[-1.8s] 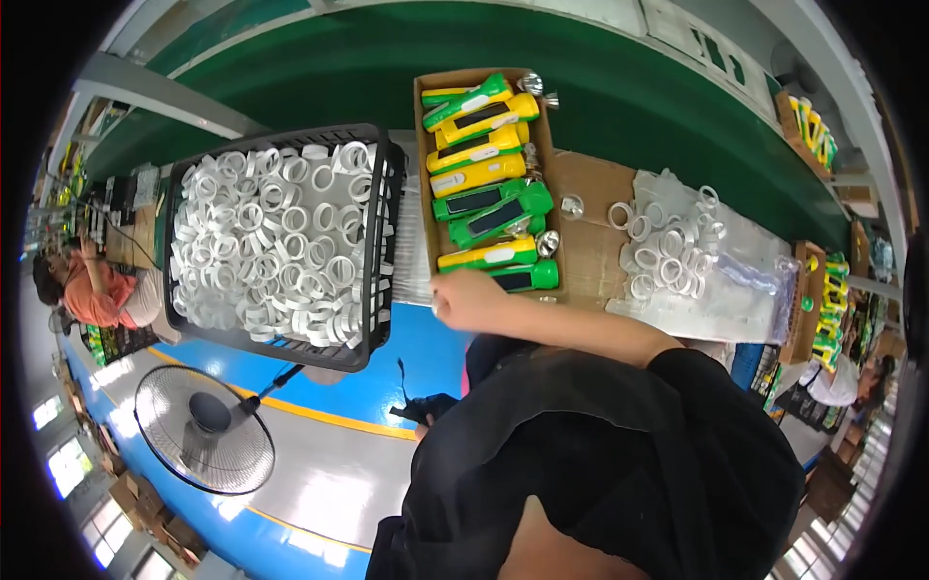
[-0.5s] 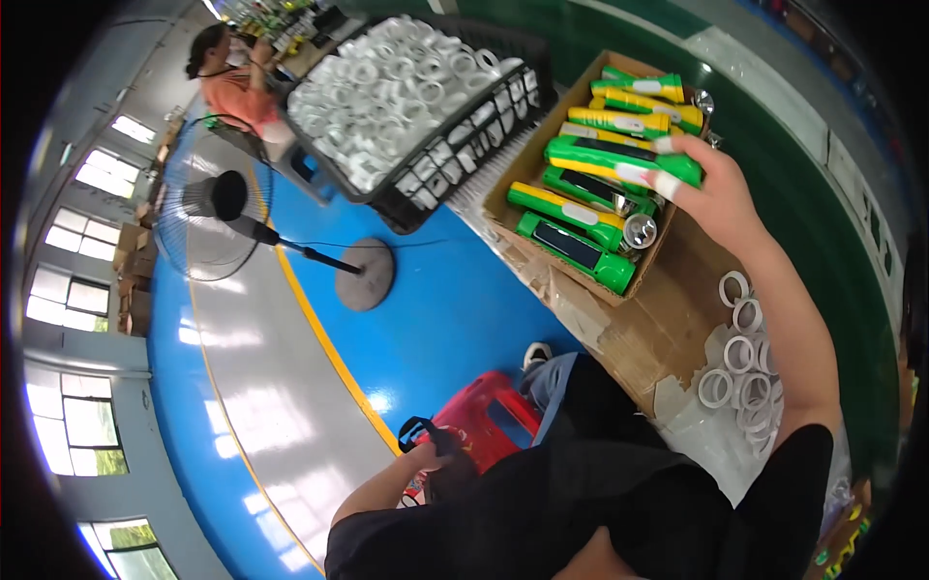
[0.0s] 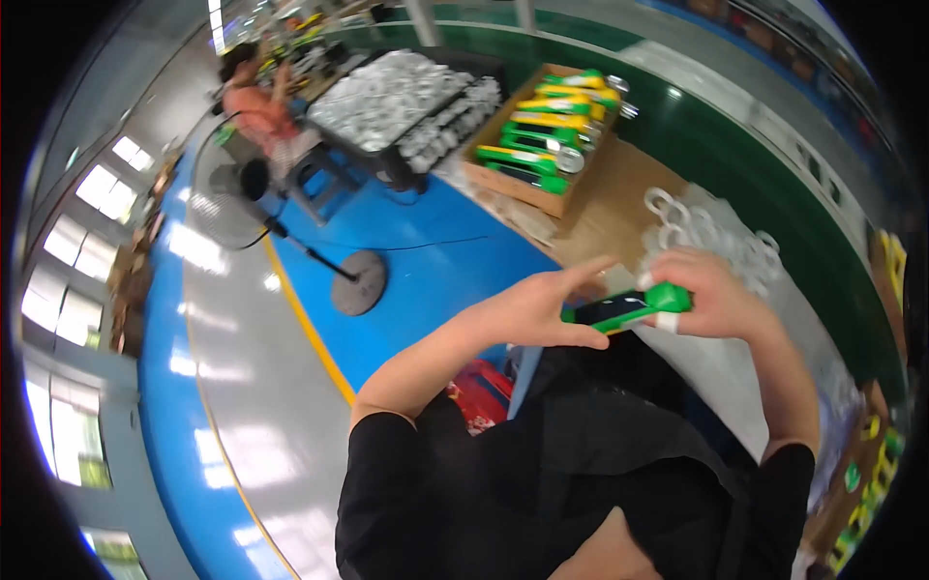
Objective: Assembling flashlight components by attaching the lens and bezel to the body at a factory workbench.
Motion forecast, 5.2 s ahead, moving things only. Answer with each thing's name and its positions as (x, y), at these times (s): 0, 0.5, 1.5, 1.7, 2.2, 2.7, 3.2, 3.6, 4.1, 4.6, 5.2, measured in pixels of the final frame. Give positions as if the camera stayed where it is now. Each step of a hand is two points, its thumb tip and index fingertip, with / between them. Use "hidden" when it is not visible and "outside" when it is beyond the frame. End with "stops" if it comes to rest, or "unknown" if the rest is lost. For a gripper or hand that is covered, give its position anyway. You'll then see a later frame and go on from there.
green and yellow flashlight: (627, 306) (690, 368) (770, 387) (790, 406) (780, 416) (777, 404) (754, 412) (773, 384) (768, 378) (786, 346) (807, 345)
white bezel ring: hidden (785, 249) (785, 249) (785, 249) (785, 249) (785, 249) (785, 249) (785, 249) (785, 249) (773, 248) (785, 316)
clear round lens: hidden hidden hidden hidden hidden hidden hidden (761, 313) (783, 354) (790, 334) (817, 328)
left hand: (595, 329)/(605, 268) (678, 381)/(685, 342) (759, 405)/(763, 374) (754, 372)/(759, 344) (743, 333)/(759, 307) (771, 313)/(772, 307) (781, 378)/(785, 378) (750, 327)/(763, 306) (777, 353)/(789, 350) (780, 253)/(782, 240) (784, 319)/(779, 321)

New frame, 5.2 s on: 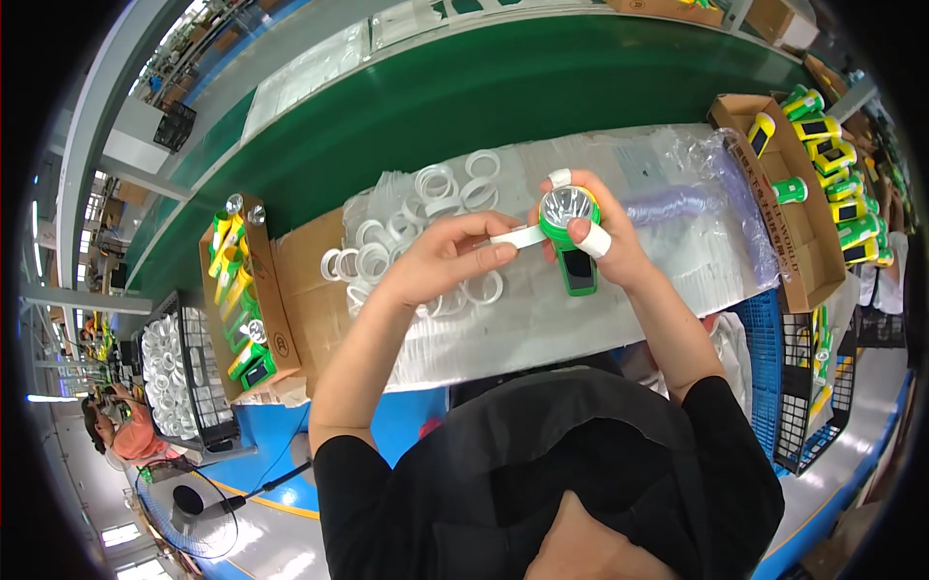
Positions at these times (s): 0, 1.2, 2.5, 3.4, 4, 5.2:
green and yellow flashlight: (572, 239) (550, 290) (557, 297) (581, 275) (582, 268) (579, 282)
white bezel ring: (517, 238) (518, 255) (548, 273) (601, 255) (592, 242) (588, 260)
clear round lens: (566, 207) (540, 278) (548, 275) (601, 257) (592, 246) (588, 265)
left hand: (512, 252)/(515, 251) (528, 282)/(523, 251) (556, 317)/(554, 266) (600, 291)/(602, 256) (595, 284)/(577, 238) (596, 294)/(573, 243)
right hand: (565, 226)/(545, 185) (533, 312)/(524, 246) (561, 312)/(541, 220) (617, 275)/(611, 245) (601, 266)/(613, 228) (597, 319)/(614, 256)

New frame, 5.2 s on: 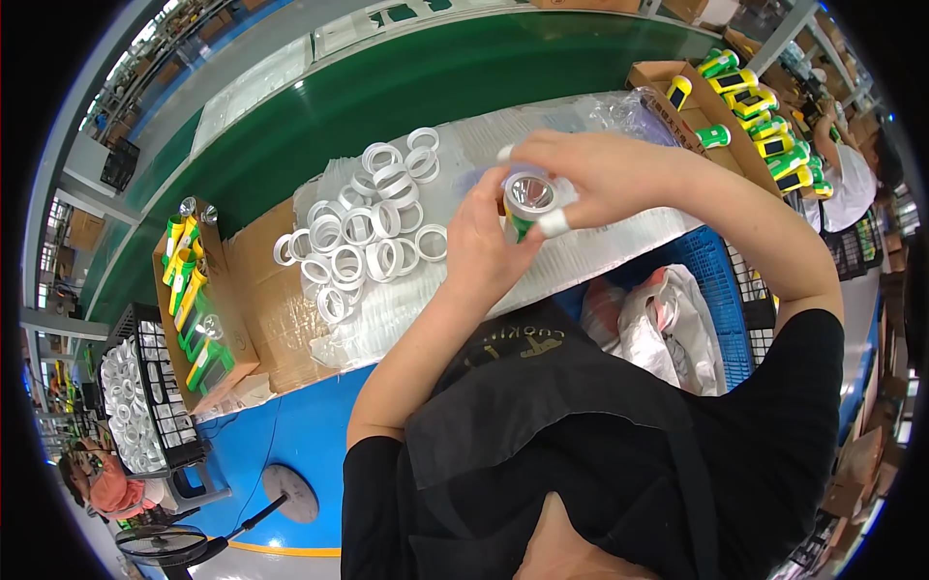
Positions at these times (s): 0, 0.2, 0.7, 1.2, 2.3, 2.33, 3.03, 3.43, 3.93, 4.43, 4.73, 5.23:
green and yellow flashlight: (524, 216) (529, 212) (509, 221) (502, 255) (522, 219) (522, 219) (168, 306) (191, 335) (180, 344) stops
green and yellow flashlight: hidden hidden hidden hidden hidden hidden hidden (183, 266) (185, 255) (400, 249) (485, 264) (509, 283)
white bezel ring: (530, 193) (535, 191) (506, 198) (475, 220) (517, 215) (516, 214) (184, 285) (213, 315) (210, 317) hidden hidden hidden
clear round lens: (530, 193) (535, 191) (506, 197) (476, 217) (518, 214) (518, 214) (172, 294) hidden hidden hidden hidden hidden
left hand: (543, 227)/(513, 170) (538, 227)/(508, 168) (527, 226)/(474, 161) (513, 237)/(511, 194) (561, 227)/(532, 185) (562, 227)/(533, 185) (197, 279)/(160, 277) (191, 302)/(186, 291) (188, 274)/(176, 262) (388, 252)/(375, 225) (437, 245)/(416, 207) (432, 195)/(454, 191)
right hand: (548, 236)/(553, 183) (525, 217)/(553, 172) (495, 264)/(507, 225) (510, 315)/(492, 297) (497, 252)/(492, 226) (497, 251)/(493, 226) (471, 231)/(462, 196) (493, 204)/(489, 181) (412, 216)/(402, 195) (366, 220)/(353, 196) (456, 234)/(440, 221) (485, 298)/(466, 257)

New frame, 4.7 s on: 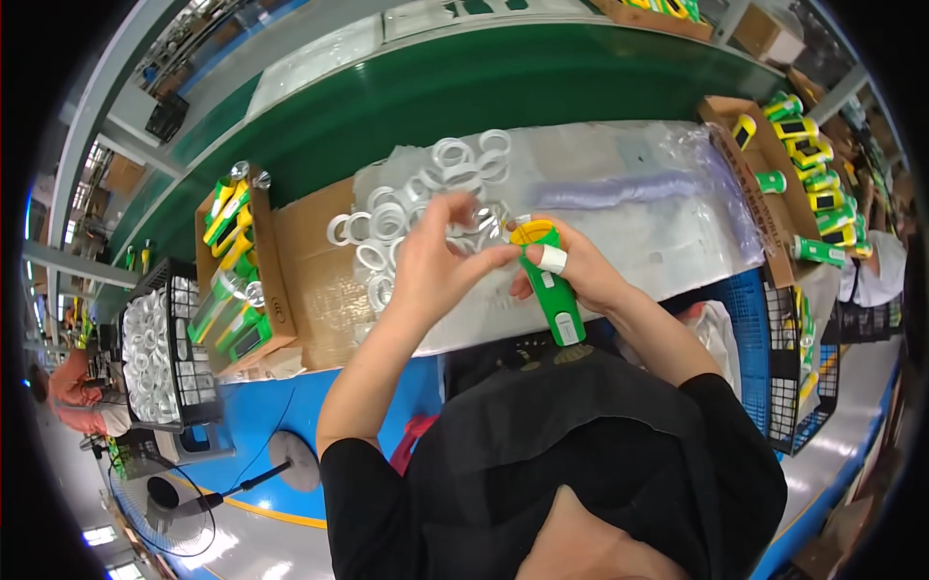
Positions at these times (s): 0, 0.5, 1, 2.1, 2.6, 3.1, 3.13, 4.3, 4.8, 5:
green and yellow flashlight: (550, 281) (568, 304) (589, 282) (571, 306) (560, 239) (552, 242) (552, 242) (565, 240) stops
white bezel ring: (496, 249) (496, 249) (496, 249) (496, 249) (504, 230) (515, 207) (515, 207) (571, 201) (575, 196) (575, 192)
clear round lens: hidden hidden hidden hidden (554, 213) (540, 211) (540, 211) (567, 201) (574, 195) (567, 197)
left hand: (505, 254)/(487, 212) (507, 205)/(527, 202) (564, 217)/(566, 192) (553, 267)/(566, 239) (502, 261)/(520, 223) (539, 245)/(525, 216) (538, 245)/(525, 216) (583, 239)/(569, 207) (588, 231)/(575, 200) (586, 231)/(572, 200)
right hand: (527, 249)/(510, 230) (545, 314)/(531, 270) (579, 249)/(562, 231) (550, 253)/(535, 236) (544, 226)/(536, 197) (530, 227)/(520, 194) (530, 228)/(519, 192) (593, 226)/(573, 191) (577, 223)/(589, 179) (573, 199)/(602, 169)

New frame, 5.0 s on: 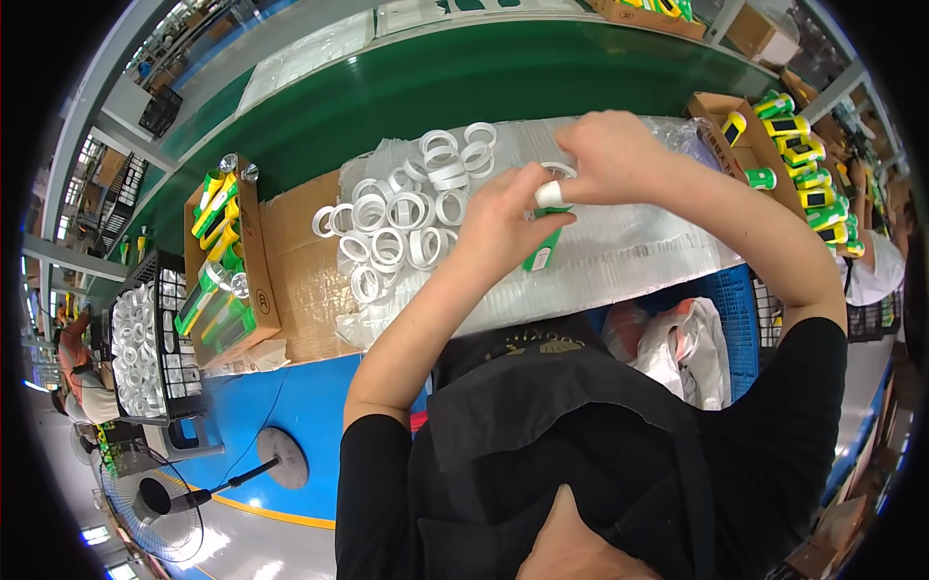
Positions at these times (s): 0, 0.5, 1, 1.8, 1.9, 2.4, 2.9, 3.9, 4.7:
green and yellow flashlight: (547, 229) (552, 221) (508, 270) (216, 243) (220, 242) (199, 256) (211, 231) stops
green and yellow flashlight: hidden hidden (225, 315) (225, 315) (225, 315) (225, 315) (226, 302) (564, 289) (588, 251)
white bezel ring: (556, 180) (558, 179) (482, 202) (230, 223) (236, 225) (202, 242) (220, 213) stops
clear round lens: (547, 185) (525, 189) (500, 195) (232, 221) (237, 223) (202, 241) (228, 225) hidden hidden
left hand: (566, 218)/(551, 186) (572, 223)/(560, 185) (488, 213)/(456, 199) (220, 237)/(199, 220) (221, 277)/(206, 258) (194, 271)/(175, 254) (234, 311)/(225, 292) (531, 235)/(562, 228) (528, 194)/(521, 158)
right hand: (552, 186)/(583, 157) (546, 193)/(566, 162) (520, 325)/(502, 296) (450, 240)/(441, 215) (456, 230)/(449, 213) (420, 248)/(410, 246) (432, 269)/(426, 266) (531, 287)/(522, 245) (574, 223)/(558, 205)

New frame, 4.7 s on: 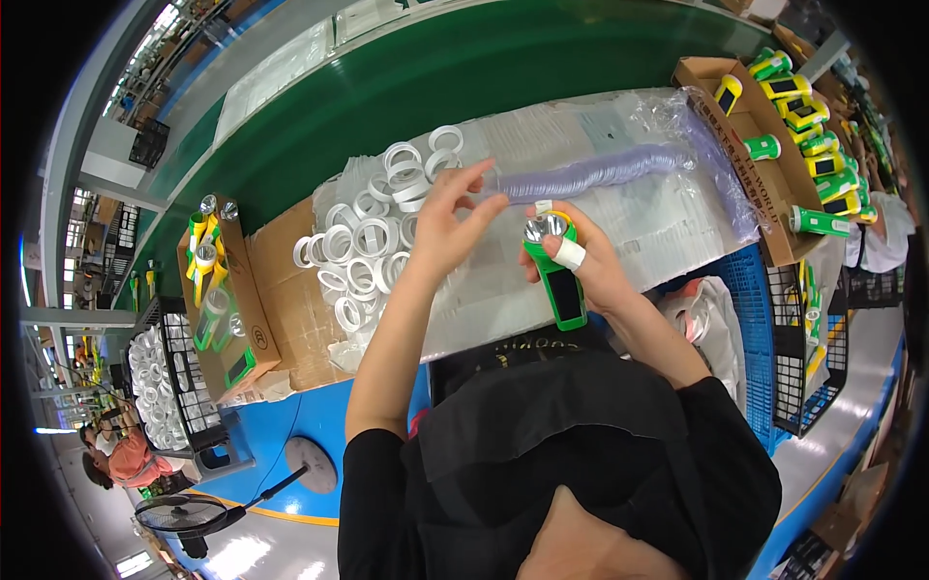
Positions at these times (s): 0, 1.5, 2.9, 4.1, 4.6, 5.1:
green and yellow flashlight: (557, 270) (510, 226) (522, 255) (347, 335) (231, 339) (231, 338)
green and yellow flashlight: (241, 367) (241, 367) (241, 367) (241, 367) (241, 367) (259, 353)
white bezel ring: (446, 139) (475, 177) (545, 181) (335, 269) (254, 317) (244, 301)
clear round lens: (485, 180) (501, 199) hidden (371, 238) (257, 314) (245, 300)
left hand: (498, 202)/(485, 164) (479, 218)/(468, 186) (548, 233)/(538, 195) (332, 307)/(290, 268) (237, 338)/(231, 322) (259, 359)/(257, 332)
right hand: (542, 237)/(527, 214) (484, 219)/(476, 186) (550, 204)/(578, 172) (411, 341)/(385, 287) (437, 262)/(431, 222) (423, 275)/(411, 241)

